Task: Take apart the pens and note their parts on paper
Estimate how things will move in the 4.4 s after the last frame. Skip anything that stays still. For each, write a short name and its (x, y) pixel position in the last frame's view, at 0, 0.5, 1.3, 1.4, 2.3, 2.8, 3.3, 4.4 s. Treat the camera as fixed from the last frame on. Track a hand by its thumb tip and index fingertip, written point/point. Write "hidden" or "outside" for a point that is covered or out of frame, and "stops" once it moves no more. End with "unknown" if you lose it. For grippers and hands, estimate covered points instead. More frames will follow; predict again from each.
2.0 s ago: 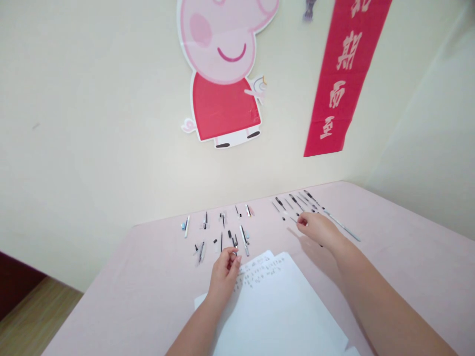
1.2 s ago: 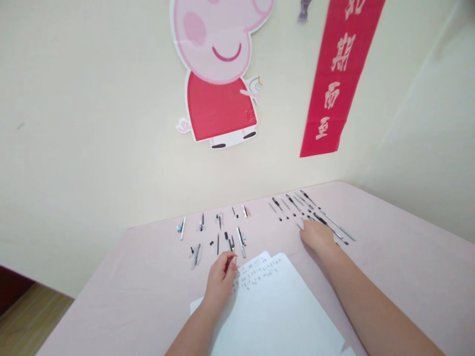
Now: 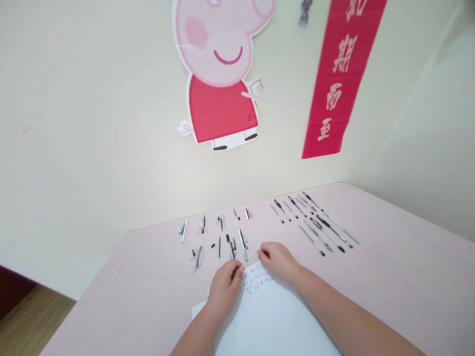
white pen barrel with pink clicker: (246, 213) (246, 213) (246, 213) (246, 212) (258, 234) (260, 241) (261, 242) (230, 260)
black ink refill: (247, 215) (247, 215) (247, 215) (248, 216) (257, 230) (263, 240) (260, 239) (258, 237)
left hand: (241, 268)/(243, 276) (241, 269)/(244, 277) (241, 270)/(244, 276) (241, 270)/(244, 276) (241, 271)/(244, 276) (241, 270)/(244, 276) (239, 266)/(242, 271) (234, 256)/(238, 258)
right hand: (260, 252)/(263, 260) (262, 244)/(265, 254) (244, 215)/(247, 209) (244, 215)/(245, 211) (261, 237)/(255, 232) (265, 245)/(262, 241) (265, 246)/(264, 244) (248, 256)/(250, 259)

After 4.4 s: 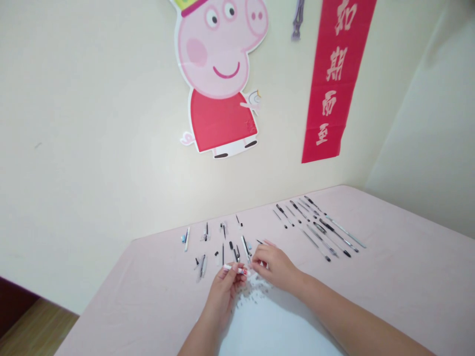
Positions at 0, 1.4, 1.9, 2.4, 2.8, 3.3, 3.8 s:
white pen barrel with pink clicker: (235, 269) (229, 263) (230, 263) (229, 263) (228, 263) stops
black ink refill: (262, 244) (260, 247) (257, 252) (250, 266) (245, 263) (245, 261) (244, 259)
left hand: (238, 264)/(243, 267) (231, 265)/(231, 261) (232, 265)/(233, 262) (232, 265)/(232, 262) (230, 264)/(230, 262) stops
right hand: (253, 264)/(254, 267) (252, 253)/(255, 254) (249, 259)/(248, 258) (246, 270)/(237, 263) (250, 267)/(247, 262) (252, 263)/(251, 264) (262, 254)/(258, 246)

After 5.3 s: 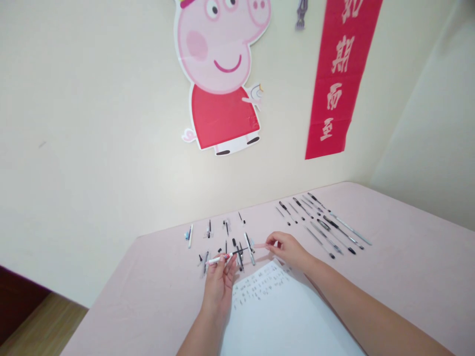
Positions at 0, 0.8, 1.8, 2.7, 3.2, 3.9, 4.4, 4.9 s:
pink pen grip section: (260, 246) (258, 249) (255, 251) (252, 255) stops
left hand: (224, 258)/(223, 257) (225, 258)/(224, 256) (229, 257)/(227, 256) (233, 258)/(231, 256) stops
right hand: (268, 246)/(267, 247) (266, 249)/(264, 249) (262, 251)/(263, 251) (260, 256)/(259, 256) (259, 257)/(257, 256) (258, 255)/(256, 254) (257, 255)/(257, 256) (258, 250)/(262, 265)

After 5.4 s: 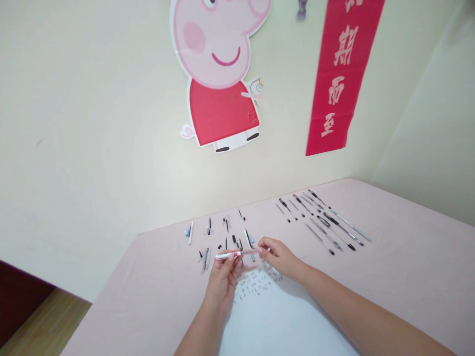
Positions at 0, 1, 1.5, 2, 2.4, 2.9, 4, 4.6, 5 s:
right hand: (256, 249)/(260, 255) (256, 250)/(258, 255) (258, 246)/(262, 260) (257, 247)/(262, 262) (256, 250)/(260, 259) (255, 251)/(258, 257) (256, 248)/(261, 260) (258, 247)/(256, 248) (260, 252)/(250, 244)

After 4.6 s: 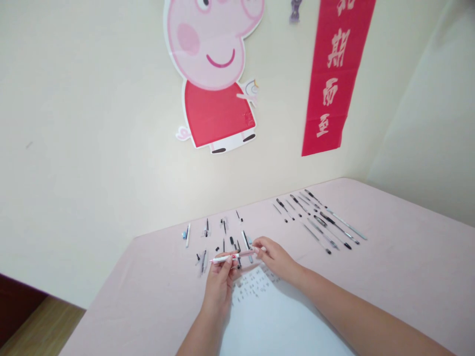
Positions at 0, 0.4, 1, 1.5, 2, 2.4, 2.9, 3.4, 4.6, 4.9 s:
white pen barrel with pink clicker: (224, 258) (228, 260) (251, 268) (257, 273) (259, 278) (259, 276) (259, 276) (259, 276) (275, 237) (279, 236)
pink pen grip section: (247, 253) (247, 248) (256, 252) (257, 252) (257, 255) (256, 257) (256, 258) (256, 259) (263, 239) (263, 248)
left hand: (233, 258)/(232, 254) (236, 258)/(234, 253) (254, 283)/(253, 262) (261, 288)/(261, 270) (266, 293)/(266, 273) (266, 291)/(267, 278) (265, 289)/(266, 279) (265, 287)/(267, 280) (251, 293)/(250, 284) (249, 296)/(248, 286)
right hand: (256, 249)/(254, 250) (257, 254)/(247, 245) (260, 256)/(249, 247) (262, 257)/(251, 248) (261, 258)/(250, 248) (261, 257)/(248, 249) (261, 258)/(248, 250) (263, 260)/(249, 253) (261, 240)/(259, 240) (262, 246)/(259, 252)

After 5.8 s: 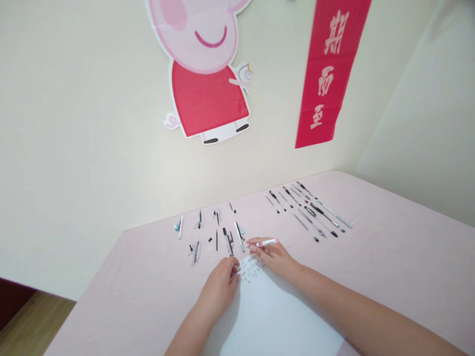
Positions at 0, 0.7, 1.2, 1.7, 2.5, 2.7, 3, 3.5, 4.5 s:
white pen barrel with pink clicker: (269, 242) (278, 232) (285, 240) (288, 242) (289, 246) stops
pink pen grip section: (254, 244) (264, 246) (271, 252) (273, 255) (276, 259) stops
left hand: (235, 279)/(240, 271) (239, 276)/(245, 270) (242, 276)/(247, 273) (245, 278)/(256, 274) (246, 284)/(264, 277) (245, 283)/(263, 278) (248, 282)/(265, 271) stops
right hand: (252, 246)/(246, 246) (256, 251)/(258, 250) (262, 258)/(263, 257) (267, 263)/(266, 261) (276, 266)/(273, 266) stops

